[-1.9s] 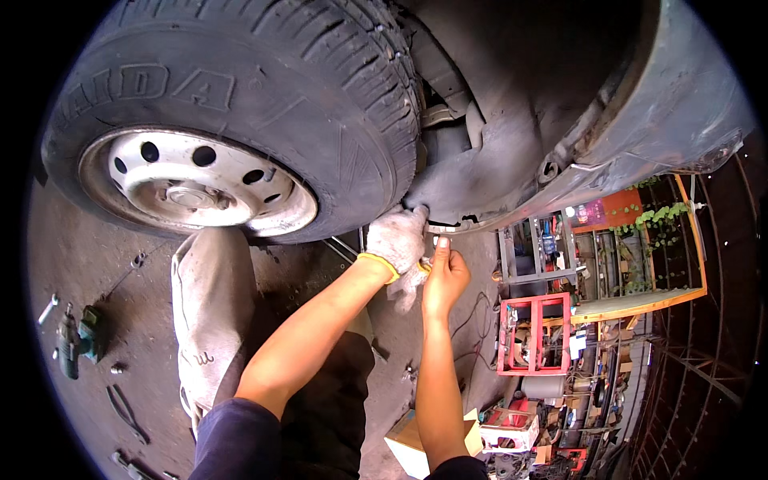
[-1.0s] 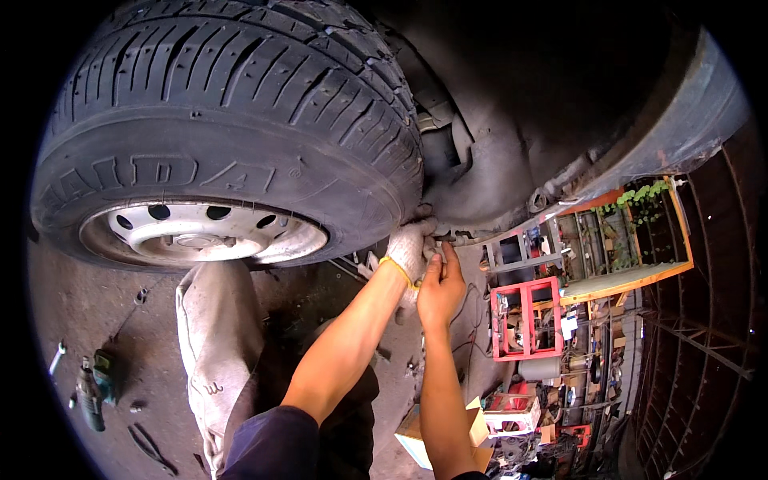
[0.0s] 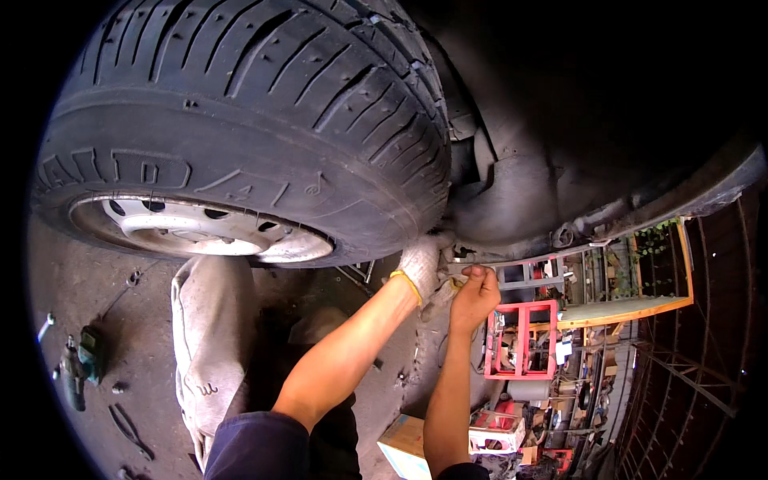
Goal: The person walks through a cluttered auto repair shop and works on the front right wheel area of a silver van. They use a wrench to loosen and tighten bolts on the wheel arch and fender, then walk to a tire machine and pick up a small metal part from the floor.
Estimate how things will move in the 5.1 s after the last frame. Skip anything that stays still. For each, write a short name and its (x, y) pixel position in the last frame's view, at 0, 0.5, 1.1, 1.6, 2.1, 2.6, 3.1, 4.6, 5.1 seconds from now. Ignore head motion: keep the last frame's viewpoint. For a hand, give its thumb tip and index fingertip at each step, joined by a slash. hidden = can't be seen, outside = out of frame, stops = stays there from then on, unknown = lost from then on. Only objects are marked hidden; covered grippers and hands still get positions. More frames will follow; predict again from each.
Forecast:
white work glove with yellow cuff: (439, 300) (441, 294) (441, 296) (437, 297) (442, 300) (433, 302) (439, 298) (381, 334) (352, 363)
left hand: (452, 235)/(449, 243) (456, 234)/(456, 239) (451, 267)/(448, 235) (442, 264)/(450, 233) (452, 266)/(447, 234) (450, 262)/(451, 233) (447, 260)/(452, 234) (490, 254)/(483, 240) (486, 231)/(480, 201)
right hand: (479, 266)/(469, 273) (476, 261)/(466, 268) (476, 260)/(467, 269) (478, 261)/(467, 271) (481, 256)/(467, 268) (481, 256)/(468, 266) (480, 256)/(467, 269) (416, 316)/(406, 327) (381, 352)/(365, 356)

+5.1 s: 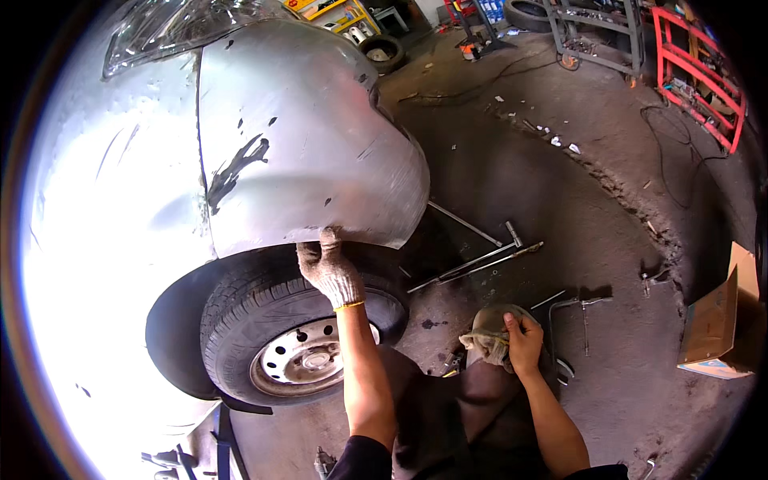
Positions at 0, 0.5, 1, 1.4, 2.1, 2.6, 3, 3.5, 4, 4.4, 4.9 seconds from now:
white work glove with yellow cuff: (486, 347) (483, 345) (479, 338) (474, 336) (435, 311) (396, 284) (390, 284) (405, 278) (402, 268) stops
left hand: (324, 226)/(313, 218) (328, 224)/(316, 218) (355, 213)/(337, 199) (368, 204)/(346, 189) (360, 212)/(339, 199) (331, 223)/(321, 215) (321, 238)/(312, 222) (325, 233)/(313, 212) (345, 223)/(331, 204) (346, 224)/(330, 206) (334, 208)/(321, 192)
right hand: (506, 315)/(506, 327) (503, 314)/(503, 324) (491, 307)/(496, 315) (471, 300)/(479, 306) (413, 188)/(418, 182) (372, 213)/(367, 225) (343, 211)/(358, 224) (357, 203)/(364, 213) (353, 202)/(375, 220) stops

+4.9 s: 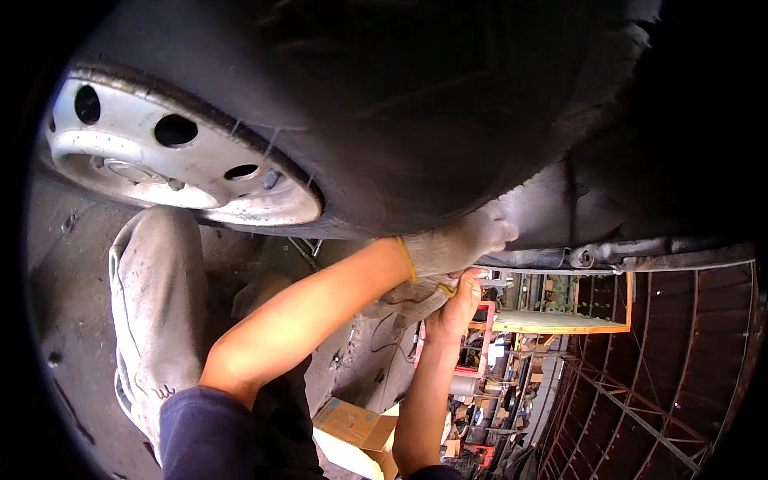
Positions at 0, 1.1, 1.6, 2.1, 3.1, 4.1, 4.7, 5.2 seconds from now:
white work glove with yellow cuff: (408, 302) (388, 282) (394, 285) (376, 273) (382, 292) hidden hidden (272, 327)
small metal socket: hidden hidden hidden hidden hidden (397, 242) (404, 241) (288, 292)
left hand: (485, 256)/(500, 240) (542, 281)/(544, 242) (544, 257)/(541, 242) (536, 261)/(537, 250) (540, 260)/(523, 227) (538, 234)/(529, 200) stops
right hand: (483, 269)/(457, 276) (460, 274)/(459, 257) (458, 270)/(459, 256) (467, 272)/(455, 251) (438, 264)/(408, 273) (396, 238)/(398, 246) (408, 234)/(406, 242) (282, 289)/(288, 291)

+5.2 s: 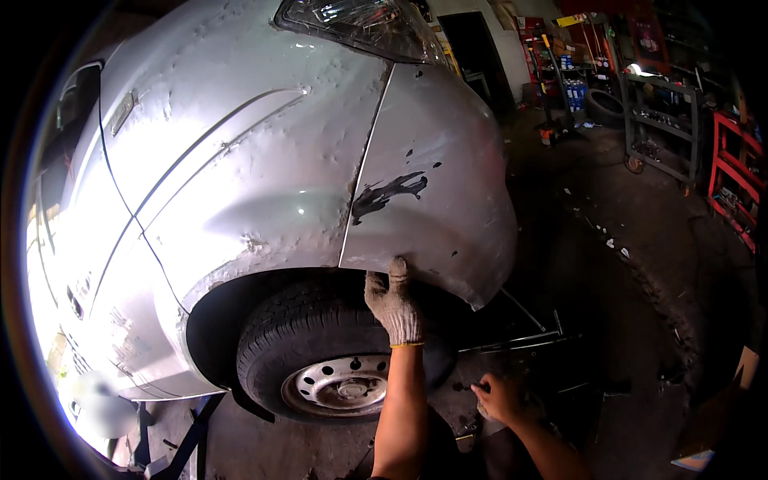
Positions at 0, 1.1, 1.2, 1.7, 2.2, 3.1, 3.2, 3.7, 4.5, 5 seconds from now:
white work glove with yellow cuff: (490, 414) (501, 419) (507, 417) (503, 459) outside (461, 475) (473, 426) (413, 283) (430, 294) (424, 287)
small metal socket: (482, 386) (500, 404) (507, 404) hidden hidden hidden hidden hidden hidden hidden
left hand: (394, 257)/(389, 249) (401, 256)/(393, 248) (407, 254)/(400, 248) (451, 396)/(444, 389) unknown
right hand: (473, 388)/(484, 386) (488, 404)/(499, 401) (495, 404)/(506, 401) (499, 438)/(502, 442) outside (483, 431)/(486, 429) (478, 371)/(479, 370) (426, 295)/(428, 288) (438, 312)/(439, 304) (432, 302)/(433, 295)

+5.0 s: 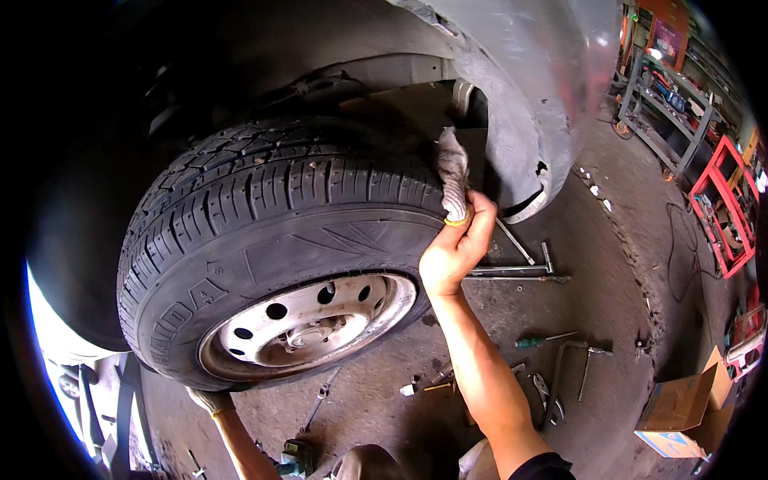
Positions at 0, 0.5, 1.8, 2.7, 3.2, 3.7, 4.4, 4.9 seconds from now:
van front wheel with tire: (294, 274) (277, 281) (101, 446) hidden hidden hidden hidden hidden
left hand: (185, 371)/(187, 355) (189, 386)/(188, 372) unknown
right hand: (465, 204)/(465, 193) (468, 188)/(466, 181) unknown

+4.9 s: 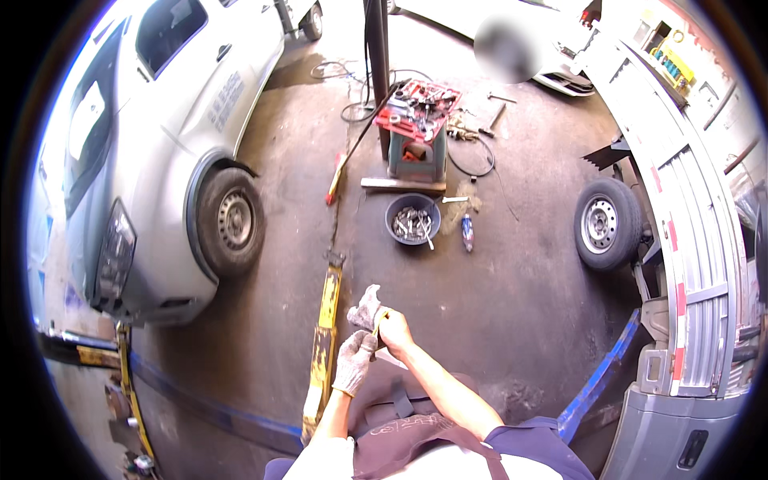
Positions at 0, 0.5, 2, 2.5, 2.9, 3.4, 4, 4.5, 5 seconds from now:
white work glove with yellow cuff: (366, 310) (322, 188) (296, 61) (307, 38) (334, 19) hidden hidden hidden hidden
left hand: (374, 335)/(377, 344) (325, 194)/(326, 204) (292, 55)/(289, 59) (309, 36)/(308, 40) (331, 19)/(330, 22) (337, 2)/(336, 5) outside outside outside
right hand: (372, 310)/(365, 311) (323, 200)/(323, 201) (291, 65)/(292, 69) (311, 34)/(306, 43) (337, 16)/(329, 24) (330, 10)/(332, 14) (371, 1)/(374, 3) (367, 3)/(367, 5) outside

